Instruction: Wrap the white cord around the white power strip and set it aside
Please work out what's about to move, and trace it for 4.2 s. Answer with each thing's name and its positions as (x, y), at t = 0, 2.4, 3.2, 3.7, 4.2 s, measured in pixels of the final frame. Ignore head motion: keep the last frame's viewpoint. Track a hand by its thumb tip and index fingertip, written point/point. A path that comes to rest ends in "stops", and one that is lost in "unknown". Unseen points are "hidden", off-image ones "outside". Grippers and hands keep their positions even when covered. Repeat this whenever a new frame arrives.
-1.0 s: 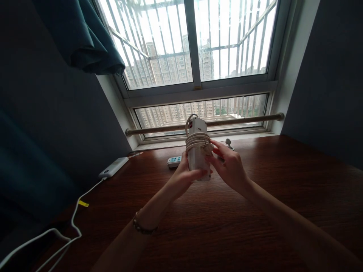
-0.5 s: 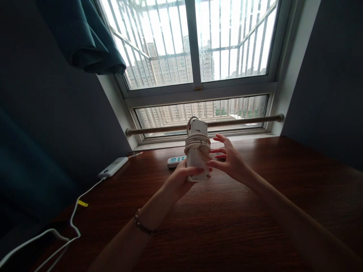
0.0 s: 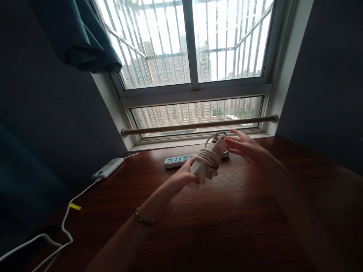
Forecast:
white power strip wrapped in its cord: (208, 160) (333, 188) (340, 179) (345, 172) (333, 170)
left hand: (202, 182)/(204, 160) (230, 199)/(234, 197) (231, 202)/(235, 200) stops
right hand: (224, 141)/(226, 134) (355, 175)/(359, 175) unknown

